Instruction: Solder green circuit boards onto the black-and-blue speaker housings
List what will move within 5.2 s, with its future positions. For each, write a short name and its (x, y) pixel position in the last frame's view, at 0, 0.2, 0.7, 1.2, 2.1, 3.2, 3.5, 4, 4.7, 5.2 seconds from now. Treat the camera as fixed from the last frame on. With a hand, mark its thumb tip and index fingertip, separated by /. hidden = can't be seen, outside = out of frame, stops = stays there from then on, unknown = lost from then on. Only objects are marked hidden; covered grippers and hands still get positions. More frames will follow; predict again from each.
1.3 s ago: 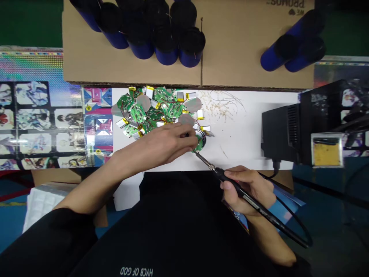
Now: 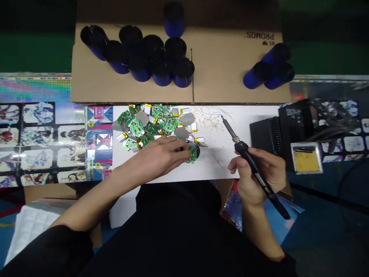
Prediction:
black soldering iron: (251, 164) (250, 162) (214, 143) (205, 142) (239, 149) (238, 156) (223, 162) (224, 160) (226, 153) (224, 155)
black-and-blue speaker housing: (194, 152) (194, 151) (169, 150) (25, 49) (17, 50) stops
black-and-blue speaker housing: (140, 65) (140, 65) (140, 65) (140, 65) (163, 129) (193, 146) stops
green circuit board with battery: (192, 153) (192, 152) (168, 151) (13, 38) (3, 39) (3, 39) (3, 39) (3, 39) (3, 39) hidden
green circuit board with battery: (182, 133) (182, 133) (182, 133) (186, 141) (211, 145) (209, 143) (200, 151) (198, 147) stops
left hand: (187, 159)/(187, 158) (184, 159)/(187, 158) (166, 164)/(161, 158) (55, 50)/(26, 46) (167, 138)/(156, 126) (195, 160)/(198, 130) (190, 145)/(189, 141) (194, 148)/(191, 150) (195, 152)/(193, 153) (189, 152)/(189, 154)
right hand: (237, 159)/(251, 151) (241, 160)/(241, 141) (198, 143)/(199, 138) (194, 145)/(188, 144) (214, 147)/(223, 141) (214, 155)/(221, 150) (203, 163)/(205, 161) (201, 158)/(206, 154) (199, 151)/(212, 148) (202, 157)/(209, 152)

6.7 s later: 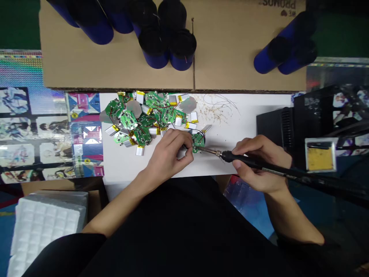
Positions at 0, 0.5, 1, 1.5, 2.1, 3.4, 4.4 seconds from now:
black soldering iron: (254, 163) (251, 162) (251, 160) (257, 158) (247, 166) (246, 201) (249, 204)
right hand: (231, 160)/(234, 156) (229, 160)/(232, 156) (229, 158)/(235, 155) (233, 154)/(239, 153) (231, 161)/(231, 145) (221, 183)/(223, 174) (226, 185)/(226, 178)

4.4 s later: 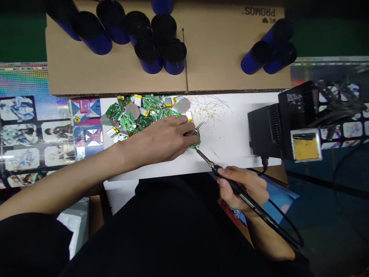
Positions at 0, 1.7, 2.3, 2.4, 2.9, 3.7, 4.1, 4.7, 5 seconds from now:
black soldering iron: (241, 192) (232, 148) (207, 132) (217, 134) (267, 139) (250, 137) (249, 141) (202, 145) (200, 145)
black-and-blue speaker housing: (193, 137) hidden outside stops
black-and-blue speaker housing: (149, 55) (149, 55) (149, 55) (148, 56) (185, 142) (187, 141) (187, 136) (182, 135) (180, 134)
green circuit board with battery: (182, 105) (182, 105) (182, 105) (185, 118) (206, 127) (221, 127) (226, 130) (185, 139) (180, 142)
right hand: (220, 177)/(219, 170) (220, 143)/(225, 133) (195, 127)/(192, 124) (202, 130)/(202, 125) (237, 131)/(249, 125) (210, 143)/(234, 127) (219, 142)/(238, 128) (192, 149)/(183, 144) (188, 150)/(182, 143)

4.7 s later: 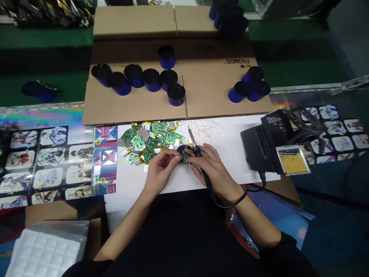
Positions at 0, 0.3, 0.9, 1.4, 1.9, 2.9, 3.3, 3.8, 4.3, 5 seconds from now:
black soldering iron: (201, 162) (199, 161) (207, 155) (229, 160) (228, 170) (228, 171) (223, 166) (199, 160) (200, 160) (208, 162)
left hand: (181, 156)/(180, 156) (181, 156)/(180, 157) (182, 158)/(181, 159) (179, 159)/(181, 162) (180, 159)/(181, 161) (180, 158)/(181, 161) (180, 159)/(180, 161) (180, 159)/(181, 160) (181, 159)/(181, 159) (184, 161)/(185, 161)
right hand: (193, 165)/(185, 161) (189, 166)/(184, 160) (185, 157)/(190, 147) (221, 156)/(220, 140) (211, 167)/(213, 161) (212, 168)/(216, 164) (214, 158)/(210, 149) (185, 159)/(185, 155) (183, 158)/(185, 155) (192, 165)/(193, 156)

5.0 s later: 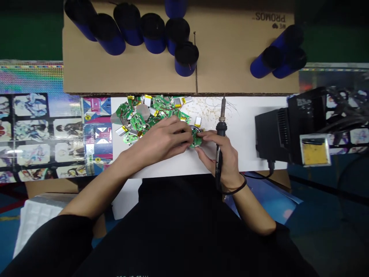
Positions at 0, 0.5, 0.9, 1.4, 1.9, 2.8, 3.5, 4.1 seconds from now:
black soldering iron: (220, 148) (242, 189) (237, 190) (237, 188) (240, 191) (238, 136) (216, 130) (227, 132)
black-and-blue speaker housing: (195, 136) (194, 135) (193, 135) (193, 135) (193, 135) (195, 134) (9, 30) hidden
green circuit board with battery: (196, 139) (196, 137) (196, 138) (196, 138) (196, 138) (195, 140) (12, 20) hidden
green circuit board with battery: hidden hidden hidden hidden hidden hidden (188, 122) (202, 126)
left hand: (191, 144)/(191, 145) (191, 142)/(191, 144) (191, 141)/(190, 144) (191, 141)/(190, 144) (191, 141)/(190, 143) (191, 148)/(189, 146) (38, 34)/outside (189, 85)/(186, 67)
right hand: (199, 150)/(203, 140) (228, 183)/(229, 168) (219, 180)/(217, 167) (220, 179)/(218, 166) (224, 182)/(222, 168) (221, 138)/(221, 131) (205, 134)/(202, 129) (214, 130)/(211, 132)

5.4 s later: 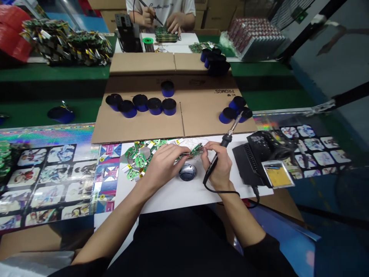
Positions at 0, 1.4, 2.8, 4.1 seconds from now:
black soldering iron: (219, 152) (227, 169) (203, 178) (211, 174)
green circuit board with battery: (197, 149) (205, 167) (188, 173) (189, 170)
left hand: (187, 156)/(189, 155) (192, 181)/(184, 159) (186, 171)/(185, 174) (187, 170)/(185, 173)
right hand: (206, 151)/(206, 149) (203, 176)/(214, 163) (193, 182)/(187, 174) (191, 174)/(200, 169)

